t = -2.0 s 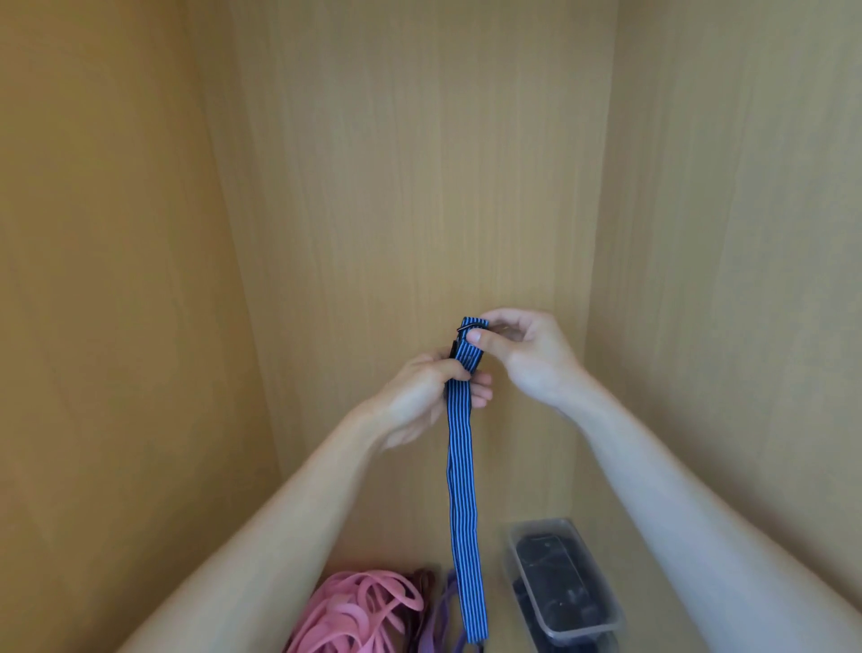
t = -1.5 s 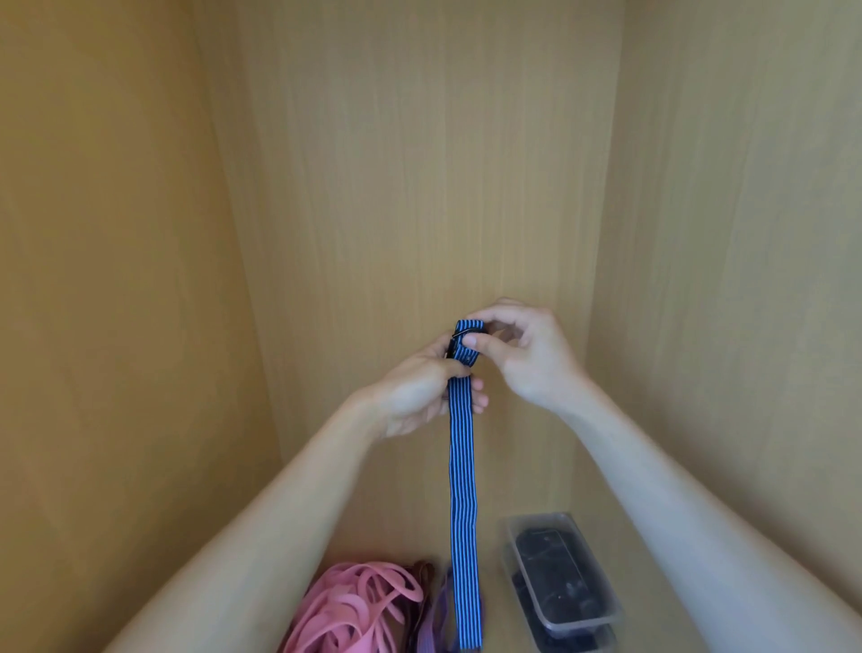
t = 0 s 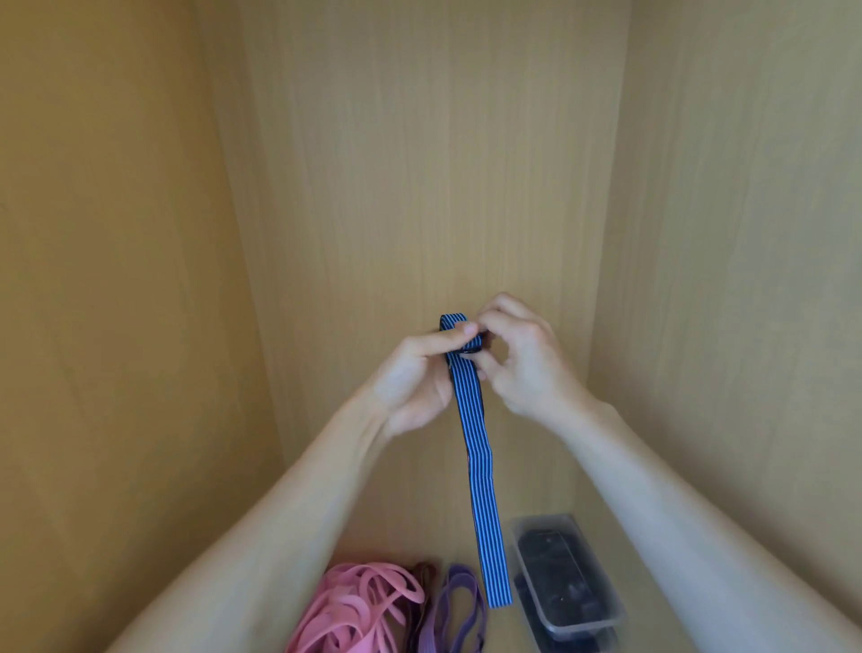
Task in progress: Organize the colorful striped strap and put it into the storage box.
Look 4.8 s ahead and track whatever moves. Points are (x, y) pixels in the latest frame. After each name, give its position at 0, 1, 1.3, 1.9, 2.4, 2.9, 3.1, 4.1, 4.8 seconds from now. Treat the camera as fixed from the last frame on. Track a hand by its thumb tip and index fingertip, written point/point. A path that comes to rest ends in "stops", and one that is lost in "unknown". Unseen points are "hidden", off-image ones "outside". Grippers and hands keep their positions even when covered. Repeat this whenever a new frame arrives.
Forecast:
blue striped strap: (477, 444) (464, 465) (454, 471) (451, 454) (458, 457) (452, 430) (457, 435) (453, 412) (459, 410)
left hand: (479, 335)/(488, 331) (462, 412)/(492, 367) (453, 407)/(492, 367) (473, 381)/(492, 386) (479, 382)/(495, 391) (472, 365)/(487, 390) (465, 362)/(483, 381) (467, 335)/(496, 363) (473, 354)/(490, 371)
right hand: (472, 346)/(466, 337) (461, 340)/(457, 335) (455, 361)/(458, 355) (466, 345)/(469, 317) (475, 355)/(471, 323) (476, 346)/(468, 304) (471, 350)/(456, 308) (481, 323)/(475, 328) (474, 339)/(485, 311)

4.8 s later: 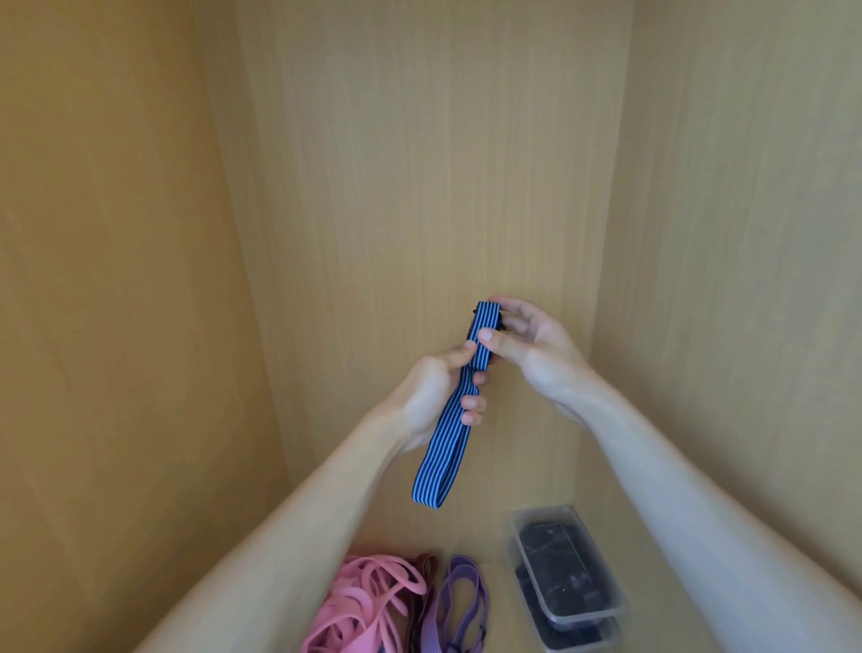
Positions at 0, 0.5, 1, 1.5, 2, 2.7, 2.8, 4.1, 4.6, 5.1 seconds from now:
blue striped strap: (461, 403) (467, 397) (471, 372) (468, 371) (459, 371) (481, 354) (481, 352) (515, 579) outside outside
left hand: (475, 346)/(492, 363) (469, 351)/(495, 363) (466, 359)/(494, 370) (450, 330)/(491, 350) (470, 331)/(485, 354) (492, 366)/(478, 350) (490, 366)/(481, 362) (492, 593)/(489, 571) outside outside
right hand: (476, 331)/(487, 303) (473, 338)/(495, 288) (479, 353)/(480, 295) (485, 362)/(459, 320) (485, 359)/(449, 336) (485, 344)/(484, 326) (484, 344)/(487, 320) (515, 561)/(530, 549) outside outside

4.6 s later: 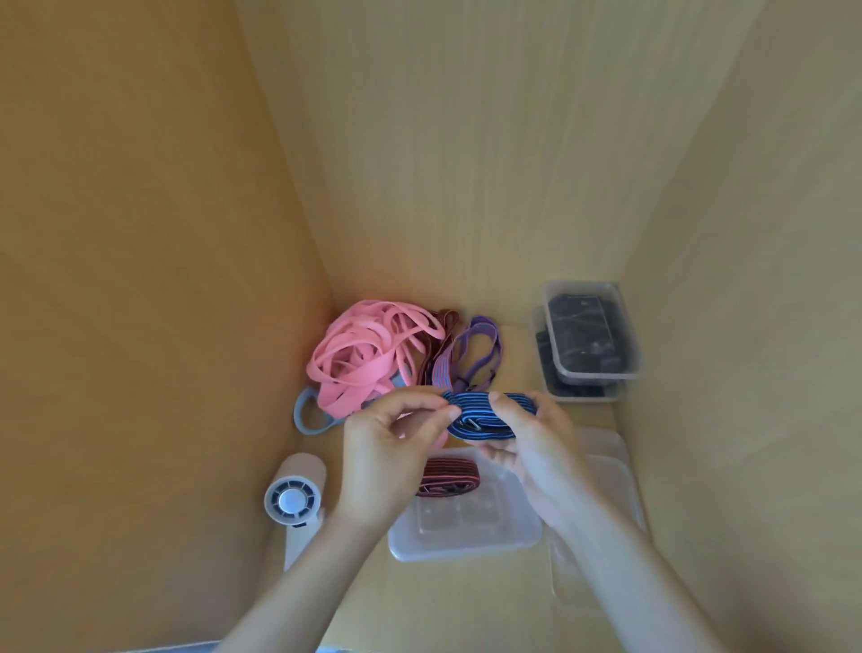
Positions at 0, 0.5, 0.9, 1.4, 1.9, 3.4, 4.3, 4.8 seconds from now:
blue striped strap: (485, 415) (469, 473) (455, 489) (445, 508) (444, 503) (443, 496) stops
left hand: (451, 413)/(447, 409) (432, 493)/(425, 483) (416, 505)/(408, 497) (416, 526)/(408, 497) (412, 526)/(410, 505) (427, 495)/(419, 439) (427, 368)/(432, 337) (424, 352)/(433, 331)
right hand: (487, 394)/(493, 398) (498, 479)/(476, 461) (481, 497)/(469, 467) (472, 518)/(461, 492) (478, 517)/(466, 487) (469, 481)/(470, 462) (485, 390)/(467, 360) (484, 389)/(480, 385)

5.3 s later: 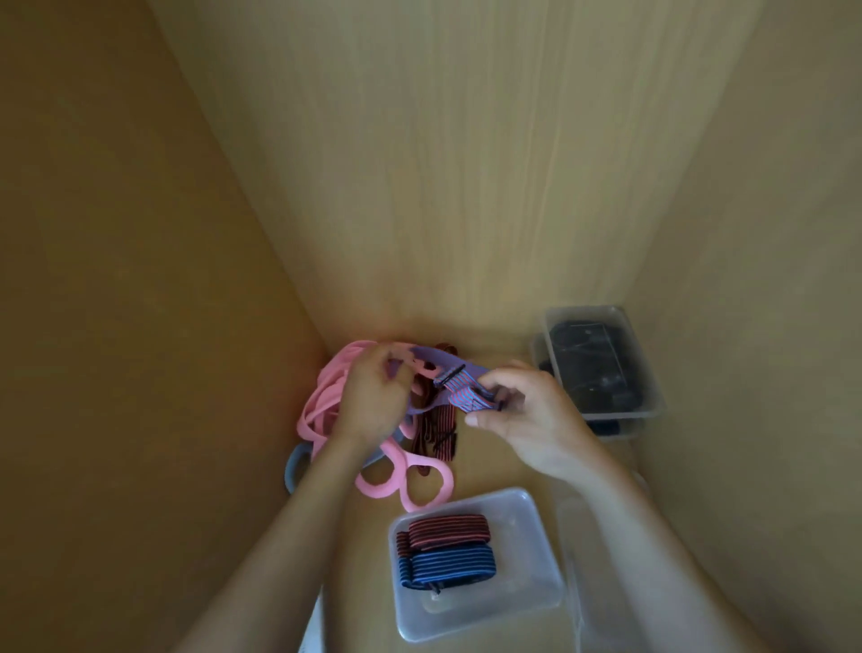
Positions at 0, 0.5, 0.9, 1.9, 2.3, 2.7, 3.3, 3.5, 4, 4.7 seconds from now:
purple, pink and blue striped strap: (454, 381) (460, 382) (468, 392) (488, 253) (473, 236) (445, 223) (420, 229) (429, 205) (477, 177) (428, 197)
left hand: (398, 367)/(413, 366) (462, 346)/(466, 344) (452, 326)/(446, 300) (432, 28)/outside outside (409, 10)/outside outside outside (474, 72)/(469, 28) (454, 14)/(495, 53)
right hand: (465, 422)/(468, 400) (456, 426)/(457, 396) (496, 379)/(502, 351) (522, 14)/outside outside outside outside outside outside outside

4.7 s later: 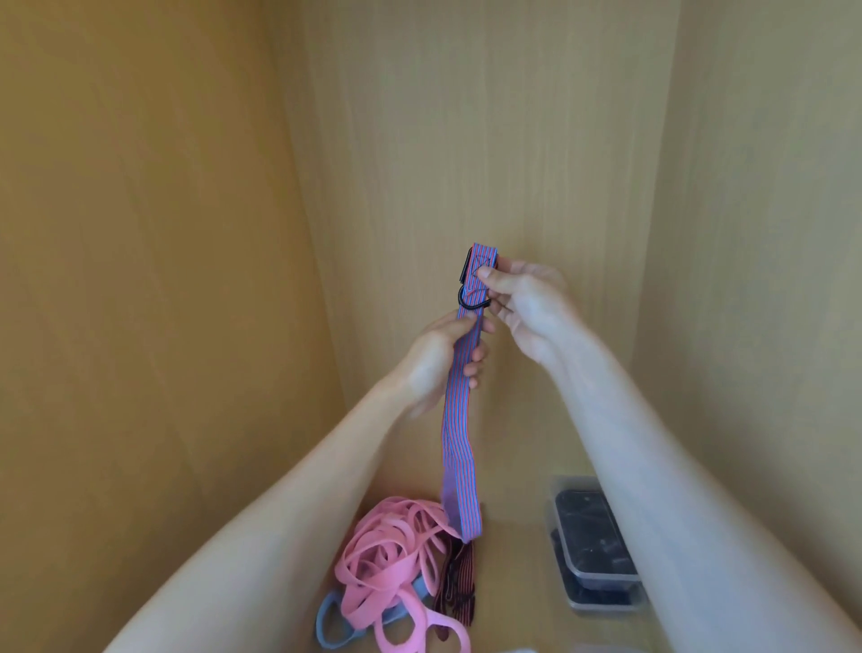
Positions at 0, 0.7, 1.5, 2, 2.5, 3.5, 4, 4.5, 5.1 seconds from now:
purple, pink and blue striped strap: (459, 390) (442, 386) (427, 411) (420, 407) (449, 407) (439, 420) (466, 433) (452, 427) (438, 451)
left hand: (474, 316)/(492, 331) (479, 314)/(490, 320) (465, 338)/(475, 357) (441, 329)/(466, 350) (480, 334)/(488, 341) (463, 343)/(484, 351) (459, 336)/(481, 328) (467, 348)/(473, 351) (475, 368)/(473, 363)
right hand: (476, 276)/(482, 267) (489, 291)/(488, 282) (491, 344)/(476, 302) (476, 330)/(481, 323) (484, 304)/(491, 301) (478, 335)/(478, 321) (468, 379)/(473, 354) (472, 359)/(471, 322) (474, 380)/(468, 341)

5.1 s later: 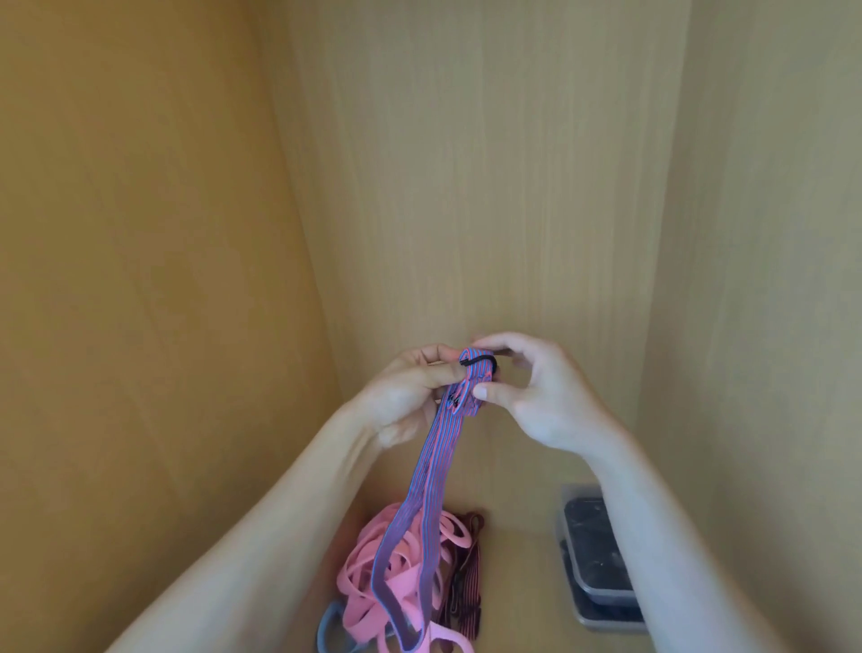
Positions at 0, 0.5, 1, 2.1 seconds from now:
left hand: (475, 375)/(472, 371) (476, 369)/(489, 367) (464, 379)/(475, 380) (487, 413)/(486, 409)
right hand: (474, 388)/(467, 348) (491, 385)/(487, 346) (472, 396)/(467, 357) (484, 380)/(496, 357)

